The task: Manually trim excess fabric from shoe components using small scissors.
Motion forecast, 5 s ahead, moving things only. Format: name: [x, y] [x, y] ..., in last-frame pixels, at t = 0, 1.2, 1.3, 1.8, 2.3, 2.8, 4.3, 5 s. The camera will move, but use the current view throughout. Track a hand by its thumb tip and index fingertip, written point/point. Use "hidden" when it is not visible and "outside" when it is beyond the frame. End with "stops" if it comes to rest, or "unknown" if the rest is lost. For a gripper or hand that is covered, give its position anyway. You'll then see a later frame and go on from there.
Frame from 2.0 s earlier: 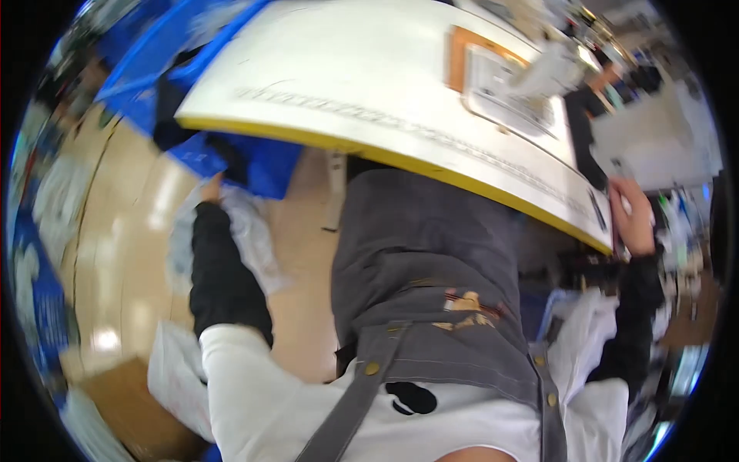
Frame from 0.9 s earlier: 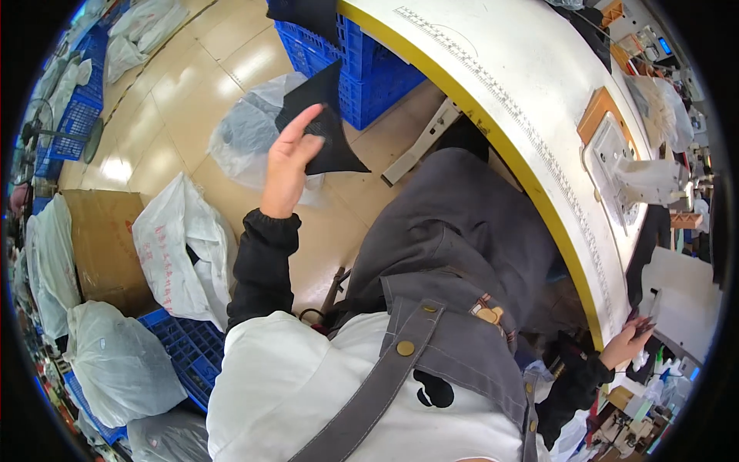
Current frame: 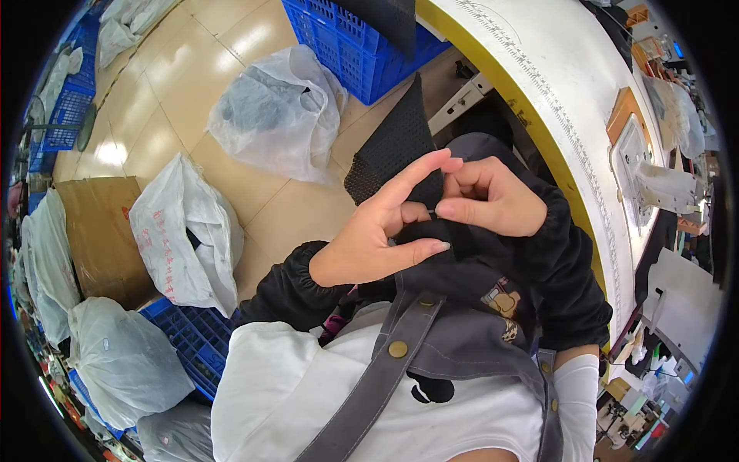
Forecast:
small metal thread snips: [436, 213] [487, 238] [486, 223] [453, 219] [481, 161] [498, 249] [389, 78] [476, 270]
bunch of black fabric shoe pieces: [421, 231] [445, 260] [442, 261] [438, 268] [433, 264] [444, 272] [436, 275] [425, 260]
left hand: [439, 247]/[441, 149] [447, 244]/[475, 178] [452, 248]/[477, 180] [449, 255]/[467, 173] [440, 277]/[462, 218] [451, 261]/[448, 247] [455, 276]/[449, 261] [436, 240]/[441, 225]
right hand: [444, 210]/[461, 215] [490, 245]/[483, 246] [499, 218]/[484, 238] [470, 208]/[470, 232] [465, 170]/[474, 163] [482, 244]/[488, 237] [387, 78]/[402, 60] [479, 269]/[473, 236]

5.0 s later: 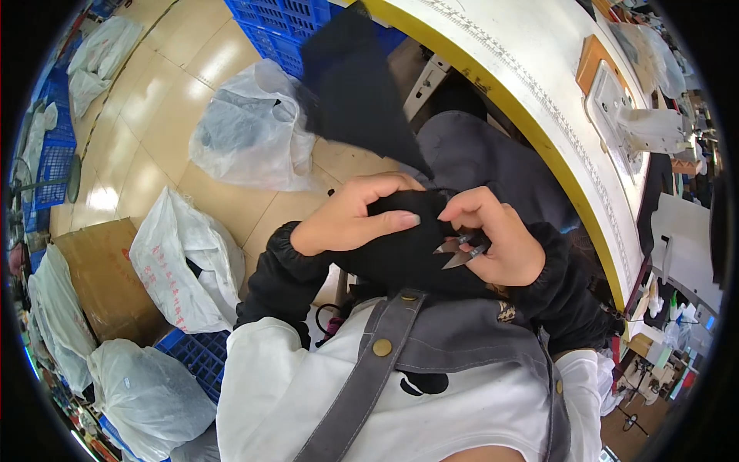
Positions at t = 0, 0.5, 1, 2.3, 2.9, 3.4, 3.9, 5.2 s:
small metal thread snips: [462, 249] [484, 226] [451, 207] [406, 175] [394, 111] [384, 65] [463, 252] [434, 207]
bunch of black fabric shoe pieces: [404, 248] [426, 247] [428, 257] [422, 257] [422, 260] [391, 258] [414, 251] [425, 264]
left hand: [411, 226]/[415, 210] [415, 230]/[403, 209] [416, 252]/[408, 233] [413, 239]/[399, 223] [415, 249]/[403, 231] [359, 249]/[354, 229] [405, 227]/[403, 212] [405, 270]/[393, 247]
right hand: [463, 249]/[447, 216] [459, 247]/[461, 220] [458, 199]/[459, 234] [415, 171]/[434, 187] [413, 124]/[428, 124] [374, 90]/[380, 94] [451, 253]/[442, 212] [441, 198]/[450, 229]

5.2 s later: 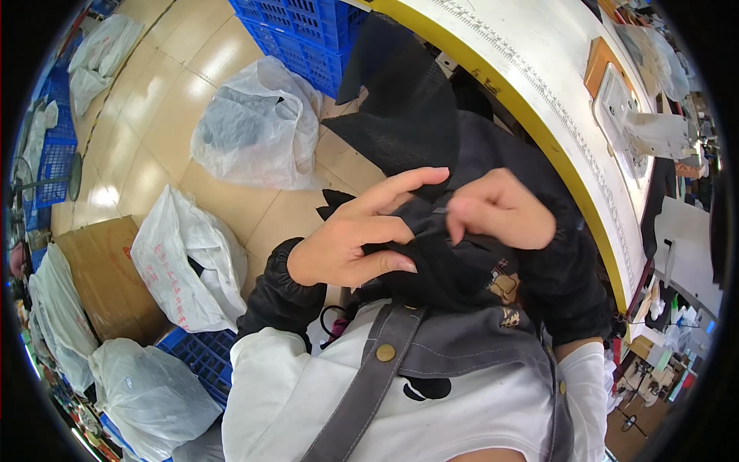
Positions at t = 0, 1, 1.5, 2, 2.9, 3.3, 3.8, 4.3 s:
small metal thread snips: [443, 210] [424, 171] [397, 25] [469, 89] [493, 276] [467, 203] [401, 197] [469, 136]
bunch of black fabric shoe pieces: [433, 268] [440, 266] [436, 274] [353, 251] [399, 267] [417, 257] [421, 271] [389, 244]
left hand: [413, 274]/[400, 250] [421, 263]/[414, 241] [429, 268]/[418, 244] [306, 211]/[325, 189] [414, 215]/[420, 207] [388, 233]/[366, 209] [400, 251]/[389, 223] [372, 224]/[365, 209]
right hand: [451, 201]/[459, 233] [436, 165]/[438, 186] [403, 37]/[387, 39] [433, 101]/[453, 122] [449, 281]/[479, 276] [475, 198]/[456, 201] [418, 198]/[438, 205] [431, 155]/[456, 149]

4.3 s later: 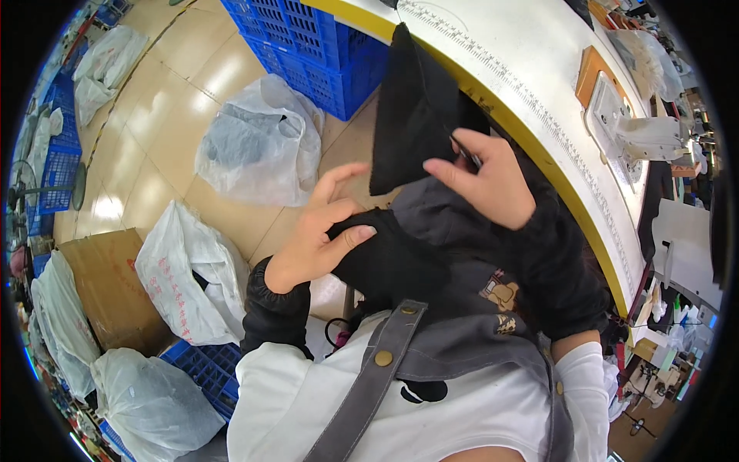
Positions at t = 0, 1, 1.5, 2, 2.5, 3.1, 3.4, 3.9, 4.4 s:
small metal thread snips: [464, 152] [433, 68] [493, 85] [488, 265] [490, 293] [439, 198] [447, 192] [459, 183] [469, 175]
bunch of black fabric shoe pieces: [390, 256] [427, 271] [351, 267] [404, 243] [405, 268] [420, 275] [413, 277] [409, 274] [402, 280]
left hand: [374, 238]/[366, 224] [428, 255]/[418, 240] [336, 247]/[335, 232] [387, 200]/[390, 189] [409, 230]/[404, 220] [405, 248]/[407, 221] [400, 254]/[402, 229] [378, 249]/[384, 234] [396, 244]/[403, 237]
right hand: [428, 171]/[452, 165] [425, 76]/[445, 34] [463, 88]/[468, 80] [475, 262]/[467, 251] [484, 289]/[475, 281] [453, 197]/[455, 222] [467, 157]/[459, 189] [490, 109]/[473, 110] [443, 204]/[434, 181]

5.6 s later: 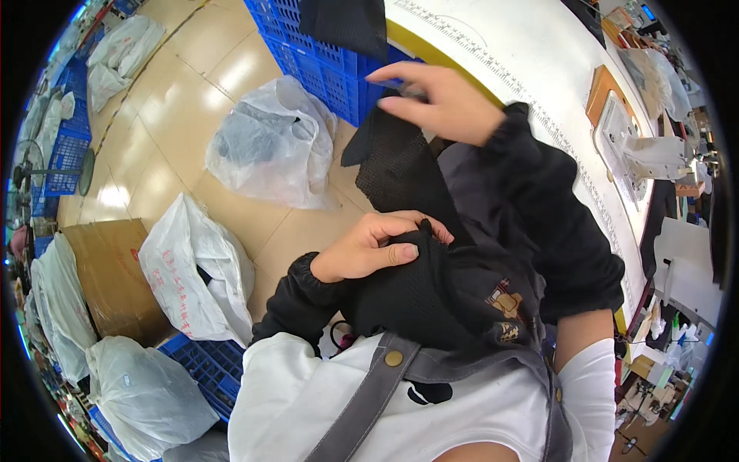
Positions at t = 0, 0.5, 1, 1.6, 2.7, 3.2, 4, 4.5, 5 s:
small metal thread snips: [404, 89] [442, 190] [458, 271] [446, 211] [463, 219] [428, 189] [411, 98] [483, 267] [484, 270]
bunch of black fabric shoe pieces: [402, 289] [373, 256] [410, 281] [425, 277] [419, 273] [423, 281] [398, 271] [420, 281] [412, 293]
left hand: [419, 255]/[421, 261] [347, 225]/[364, 214] [412, 246]/[415, 231] [402, 278]/[386, 243] [413, 247]/[406, 231] [419, 266]/[408, 244] [374, 251]/[374, 235] [417, 240]/[428, 231] [414, 250]/[417, 235]
right hand: [386, 108]/[386, 96] [427, 200]/[421, 171] [460, 271]/[450, 241] [447, 192]/[441, 230] [444, 227]/[444, 218] [435, 181]/[452, 214] [391, 114]/[404, 115] [466, 271]/[464, 242] [463, 277]/[458, 251]

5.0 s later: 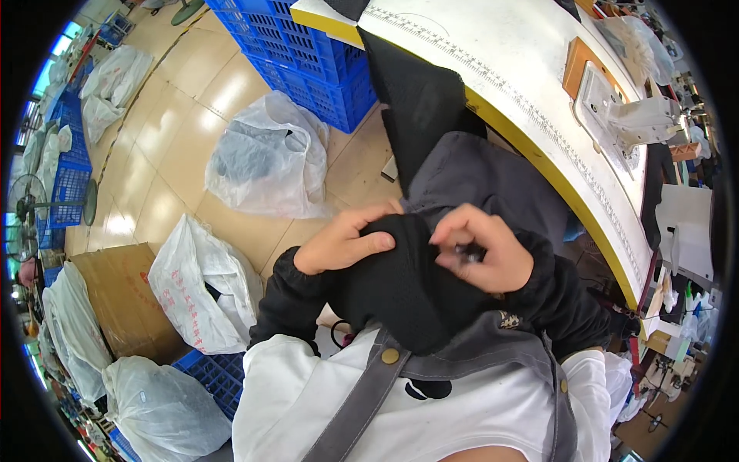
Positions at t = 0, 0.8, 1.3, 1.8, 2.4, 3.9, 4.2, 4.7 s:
small metal thread snips: [468, 254] [410, 187] [430, 200] [448, 213] [398, 168] [452, 254] [445, 190] [408, 210]
left hand: [395, 240]/[400, 227] [377, 246]/[386, 220] [357, 249]/[374, 237] [398, 240]/[400, 228] [396, 240]/[393, 223] [396, 230]/[408, 220] [385, 252]/[390, 221] [381, 267]/[390, 233]
right hand: [448, 263]/[439, 238] [428, 174]/[430, 209] [445, 110]/[409, 109] [427, 214]/[424, 184] [405, 163]/[429, 185] [432, 259]/[439, 246] [451, 198]/[439, 207] [420, 206]/[436, 236]

